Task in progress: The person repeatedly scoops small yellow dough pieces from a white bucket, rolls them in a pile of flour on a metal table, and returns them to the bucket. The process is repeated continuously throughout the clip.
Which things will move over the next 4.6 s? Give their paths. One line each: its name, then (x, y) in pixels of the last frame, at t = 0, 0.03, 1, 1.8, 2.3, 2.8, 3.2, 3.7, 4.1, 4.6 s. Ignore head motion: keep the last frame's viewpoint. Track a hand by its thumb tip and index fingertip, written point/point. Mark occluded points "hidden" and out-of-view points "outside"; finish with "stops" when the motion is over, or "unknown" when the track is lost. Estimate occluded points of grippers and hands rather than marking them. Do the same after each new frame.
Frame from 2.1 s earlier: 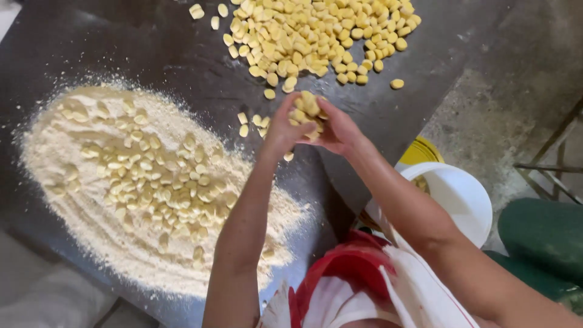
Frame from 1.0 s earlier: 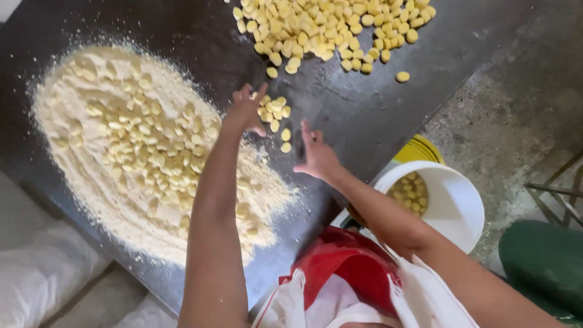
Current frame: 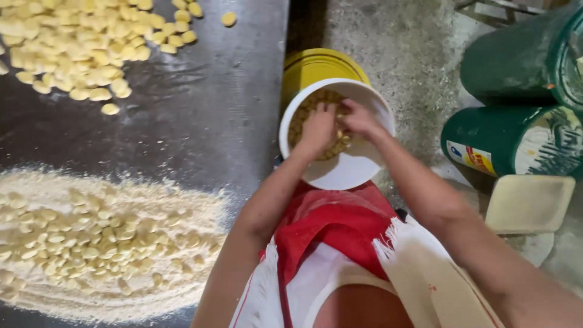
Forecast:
handful of yellow dough pieces: (330, 132) (329, 133) (327, 145) (328, 149) (328, 146) (329, 147) (329, 139) (328, 144) (321, 156) (328, 130)
left hand: (333, 125)/(330, 112) (330, 122)/(329, 114) (318, 123)/(315, 125) (315, 121)/(313, 119) (328, 133)/(331, 139) (321, 132)/(319, 135) (321, 113)/(312, 108) (324, 128)/(317, 128) (320, 143)/(321, 151) (327, 115)/(326, 125)
right hand: (338, 122)/(338, 107) (334, 123)/(335, 112) (331, 123)/(330, 125) (324, 119)/(326, 110) (325, 134)/(322, 138) (327, 132)/(328, 136) (330, 112)/(331, 107) (323, 126)/(319, 132) (321, 127)/(322, 131) (326, 120)/(319, 125)

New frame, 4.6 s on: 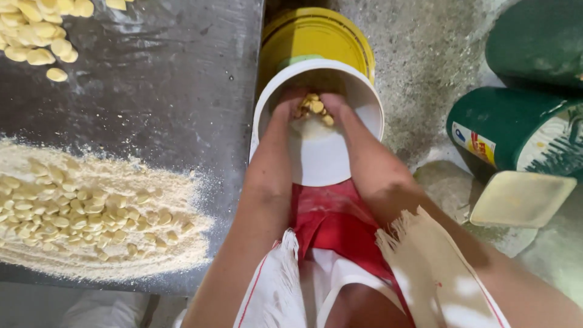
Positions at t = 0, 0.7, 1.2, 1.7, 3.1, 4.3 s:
handful of yellow dough pieces: (313, 107) (314, 130) (308, 119) (309, 115) (319, 154) (316, 163)
left hand: (314, 88)/(313, 98) (315, 102)/(305, 96) (313, 102)/(311, 109) (303, 94)/(298, 96) (330, 149)/(327, 118) (334, 153)/(322, 114)
right hand: (311, 96)/(303, 102) (313, 93)/(320, 80) (305, 105)/(299, 116) (309, 96)/(308, 90) (320, 118)/(305, 124) (316, 116)/(299, 120)

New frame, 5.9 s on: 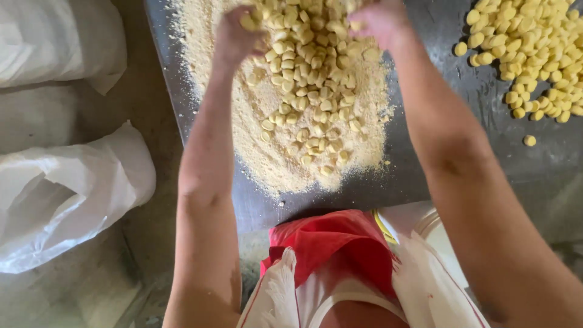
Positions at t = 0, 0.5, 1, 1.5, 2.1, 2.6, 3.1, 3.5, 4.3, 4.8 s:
handful of yellow dough pieces: (305, 23) (306, 37) hidden hidden hidden hidden hidden hidden hidden hidden
handful of yellow dough pieces: hidden hidden (509, 231) (431, 220) (413, 220) (416, 239) (449, 254) (453, 256) (453, 241) (483, 225)
left hand: (265, 36)/(257, 11) (235, 23)/(237, 9) (417, 150)/(425, 134) (447, 211)/(453, 201) (429, 198)/(420, 194) (427, 226)/(417, 236) (447, 261)/(453, 239) (454, 256)/(455, 236) (457, 240)/(452, 220) (482, 225)/(486, 203)
right hand: (353, 20)/(356, 2) (444, 121)/(454, 110) (477, 164)/(481, 157) (439, 204)/(442, 198) (421, 198)/(408, 200) (423, 221)/(407, 221) (447, 239)/(435, 228) (449, 237)/(439, 228) (459, 234)/(447, 223) (487, 214)/(479, 199)

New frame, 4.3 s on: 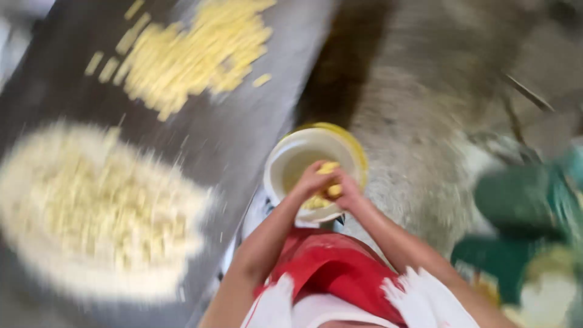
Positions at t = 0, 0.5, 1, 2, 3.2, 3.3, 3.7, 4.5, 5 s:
handful of yellow dough pieces: (329, 179) (264, 164) (84, 195) hidden hidden hidden hidden hidden hidden
handful of yellow dough pieces: hidden hidden hidden hidden (305, 221) (307, 222) (306, 231) (279, 215) (258, 240)
left hand: (336, 174)/(329, 163) (264, 165)/(263, 148) (88, 193)/(83, 184) (135, 171)/(135, 160) (297, 213)/(296, 207) (296, 222)/(296, 216) (303, 232)/(305, 227) (309, 202)/(311, 192) (268, 194)/(269, 189)
right hand: (334, 168)/(326, 169) (268, 153)/(267, 148) (97, 188)/(91, 179) (208, 163)/(207, 162) (303, 206)/(305, 207) (297, 212)/(298, 217) (292, 215)/(290, 222) (278, 225)/(273, 215) (252, 244)/(246, 241)

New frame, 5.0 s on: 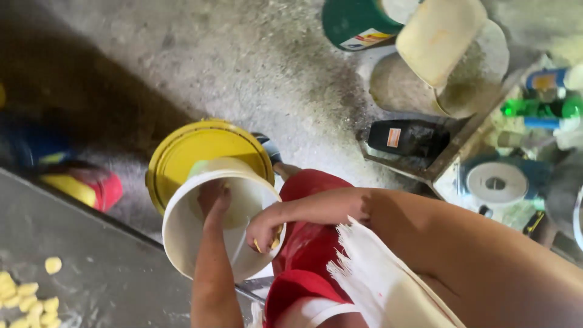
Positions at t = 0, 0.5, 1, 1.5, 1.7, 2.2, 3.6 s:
handful of yellow dough pieces: (269, 241) (263, 237) (249, 203) (249, 179) (259, 167) (216, 179) outside
left hand: (233, 190)/(228, 184) (245, 223)/(244, 221) (227, 202)/(233, 199) (235, 183)/(232, 177) (257, 169)/(243, 162) (231, 188)/(198, 178) outside
right hand: (269, 251)/(264, 251) (260, 250)/(255, 250) (236, 219)/(242, 219) (236, 169)/(236, 179) (246, 155)/(244, 164) (199, 178)/(195, 182) outside

